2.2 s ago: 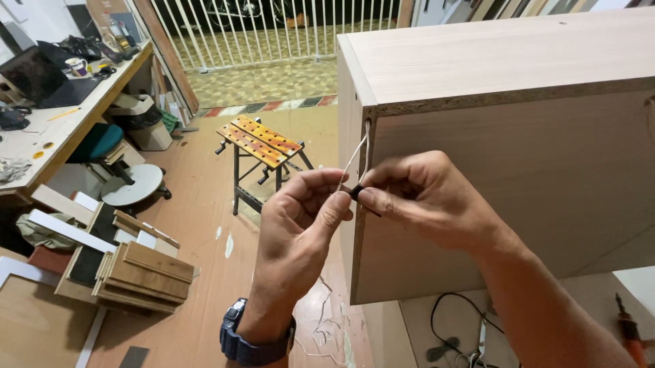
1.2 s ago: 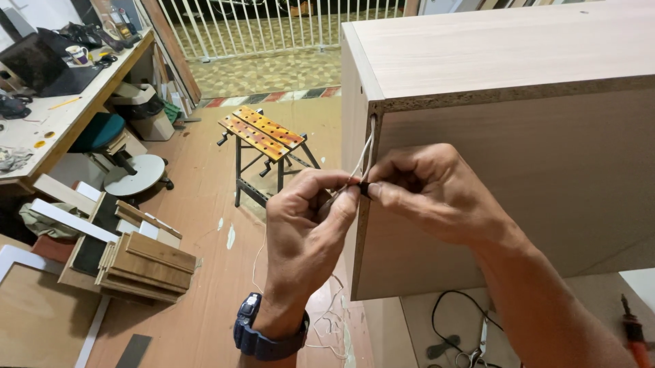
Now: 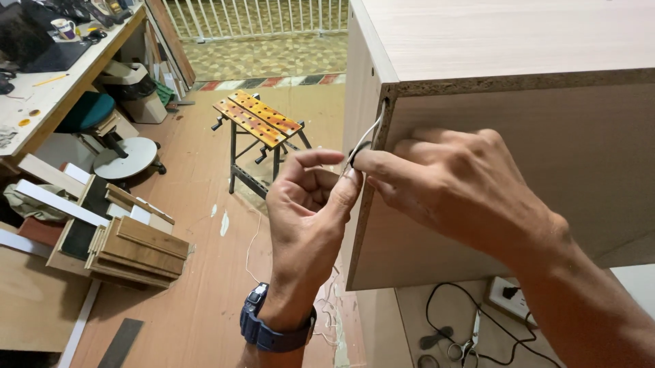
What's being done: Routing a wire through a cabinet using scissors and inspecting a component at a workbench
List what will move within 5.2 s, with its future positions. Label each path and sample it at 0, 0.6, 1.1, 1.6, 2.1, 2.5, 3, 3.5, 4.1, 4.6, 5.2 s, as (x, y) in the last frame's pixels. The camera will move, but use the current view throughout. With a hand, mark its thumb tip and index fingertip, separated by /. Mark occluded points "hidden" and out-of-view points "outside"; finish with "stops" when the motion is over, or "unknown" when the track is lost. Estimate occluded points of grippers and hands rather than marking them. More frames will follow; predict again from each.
white electrical wire: (353, 155) (358, 154) (371, 153) (374, 156) (368, 158) (359, 157) (361, 139) (369, 154) (355, 144) (365, 136) (364, 139)
strip of black tape: (356, 155) (369, 171) (378, 171) (381, 173) (380, 183) (372, 182) (352, 155) (361, 167) (371, 164) stops
left hand: (354, 173)/(342, 160) (361, 178)/(367, 169) (372, 175)/(375, 171) (370, 173)/(376, 173) (369, 184)/(374, 175) (368, 189)/(366, 172) (357, 159)/(357, 170) (356, 154)/(339, 136) (366, 163)/(370, 156) (366, 160)/(371, 131) (360, 159)/(367, 139)
right hand: (374, 184)/(366, 163) (376, 189)/(363, 160) (379, 180)/(377, 184) (385, 175)/(383, 187) (393, 179)/(379, 183) (404, 169)/(376, 171) (384, 168)/(368, 155) (376, 179)/(355, 147) (372, 178)/(369, 181) (371, 170)/(364, 171) (377, 172)/(371, 177)

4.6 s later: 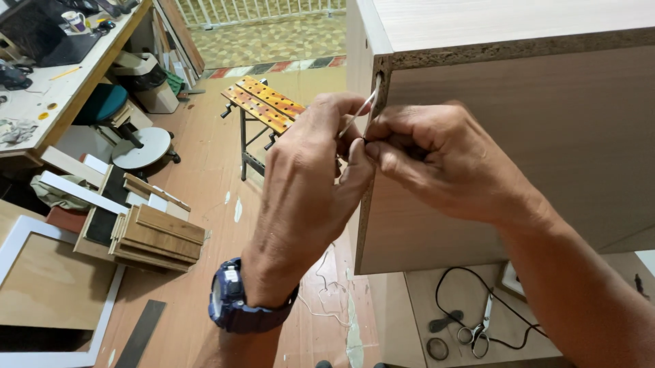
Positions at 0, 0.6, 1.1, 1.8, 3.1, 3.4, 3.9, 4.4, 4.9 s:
white electrical wire: (360, 116) (360, 119) (352, 129) (352, 124) (359, 128) (347, 130) (360, 129) (364, 130) (353, 129)
strip of black tape: (366, 143) (367, 147) (361, 157) (350, 141) (364, 146) (364, 147) (373, 147) (379, 150) (364, 155)
left hand: (362, 141)/(367, 109) (356, 140)/(363, 118) (352, 149)/(358, 138) (362, 161)/(350, 129) (364, 137)/(354, 132) (367, 159)/(369, 132) (366, 147)/(376, 136) (367, 146)/(380, 136) (362, 159)/(364, 144)
right hand: (369, 151)/(361, 153) (375, 153)/(369, 158) (369, 160)/(361, 157) (374, 155)/(363, 138) (366, 153)/(365, 158) (368, 159)/(366, 156) (374, 161)/(372, 150) (386, 155)/(386, 164) (365, 170)/(371, 161)

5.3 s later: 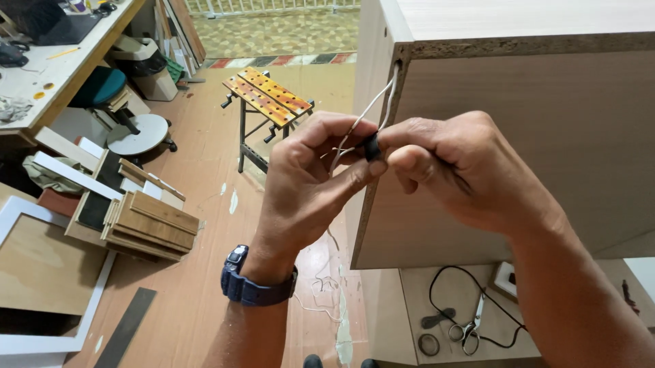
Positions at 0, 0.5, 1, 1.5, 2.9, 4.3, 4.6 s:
white electrical wire: (357, 124) (372, 112) (383, 130) (381, 133) (370, 121) (361, 124) (365, 119)
strip of black tape: (372, 147) (368, 128) (371, 149) (371, 150) (386, 142) (369, 144) (377, 141)
left hand: (380, 164)/(370, 131) (373, 134)/(377, 137) (371, 134)/(362, 118) (376, 132)/(360, 117) (378, 137)/(384, 130) (373, 160)/(377, 132) (371, 148)/(379, 133)
right hand: (398, 161)/(380, 157) (381, 129)/(383, 131) (381, 154)/(371, 127) (382, 163)/(358, 133) (387, 155)/(385, 159) (375, 212)/(375, 167) (386, 151)/(387, 136)

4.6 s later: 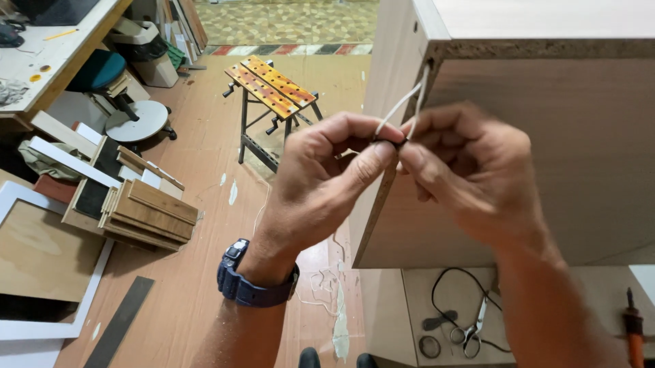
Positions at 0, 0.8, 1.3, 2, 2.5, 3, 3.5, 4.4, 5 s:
white electrical wire: (386, 121) (412, 131) (411, 139) (392, 166) (414, 134) (413, 132) (411, 129) (418, 129) (412, 134)
strip of black tape: (398, 145) (398, 144) (400, 156) (400, 156) (413, 152) (412, 149) (408, 147) (405, 150) (403, 152)
left hand: (393, 153)/(401, 137) (396, 131)/(387, 94) (402, 142)/(388, 97) (400, 136)/(396, 123) (407, 146)/(389, 177) (410, 153)/(399, 168) (406, 148)/(401, 157) (404, 183)/(414, 145) (399, 155)/(406, 142)
right hand: (406, 156)/(408, 140) (406, 148)/(407, 144) (406, 166)/(398, 127) (404, 168)/(396, 167) (405, 171)/(401, 163) (414, 169)/(407, 172) (414, 171)/(405, 181) (416, 175)/(394, 171) (416, 139)/(419, 138)

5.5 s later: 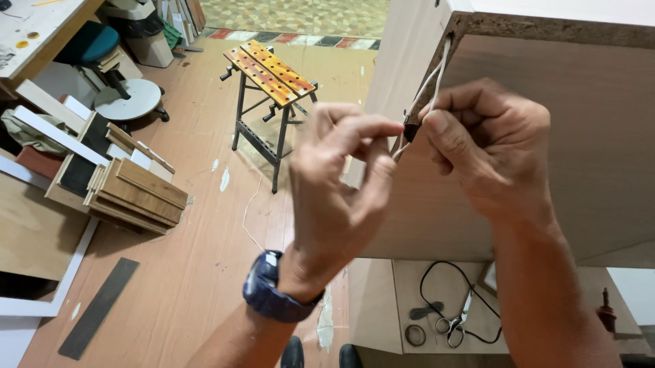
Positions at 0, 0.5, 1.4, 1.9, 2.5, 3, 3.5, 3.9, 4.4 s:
white electrical wire: (426, 112) (434, 106) (440, 110) (439, 111) (435, 114) (433, 119) (434, 119) (431, 125) (425, 128)
strip of black tape: (410, 131) (425, 125) (428, 125) (427, 128) (423, 133) (418, 134) (423, 135) (426, 132) (418, 138)
left hand: (382, 147)/(395, 127) (424, 136)/(434, 132) (427, 140)/(432, 128) (425, 141)/(425, 141) (418, 143)/(421, 140) (425, 147)/(420, 133) (416, 148)/(404, 111) (421, 141)/(420, 133) (412, 135)/(412, 126)
right hand: (431, 117)/(428, 115) (436, 117)/(429, 119) (441, 118)/(435, 118) (441, 125)/(431, 122) (438, 126)/(426, 128) (436, 126)/(426, 126) (441, 125)/(428, 126) (433, 131)/(422, 127) (429, 129)/(426, 126)

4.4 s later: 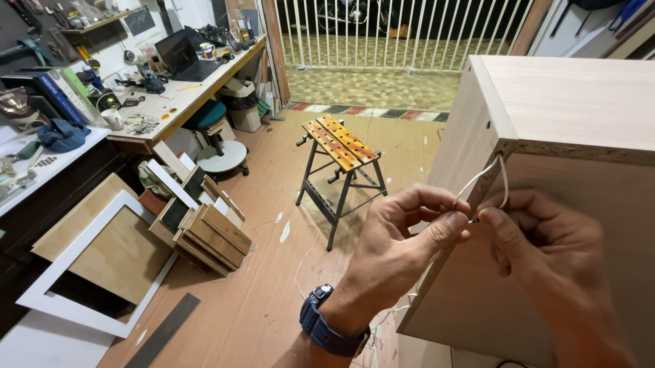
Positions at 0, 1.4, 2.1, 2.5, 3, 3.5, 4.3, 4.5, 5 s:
white electrical wire: (483, 210) (458, 217) (389, 298) stops
roll of black electrical tape: outside outside outside outside outside outside (195, 360) (187, 329) (207, 203)
left hand: (465, 219)/(466, 211) (459, 203)/(465, 209) (378, 224)/(376, 212) outside outside outside outside/(194, 354) (176, 336)/(187, 329) (196, 204)/(208, 207)
right hand: (485, 213)/(482, 209) (492, 191)/(485, 199) (596, 350)/(590, 361) outside outside outside outside/(191, 350) (185, 336)/(187, 314) (211, 204)/(210, 197)

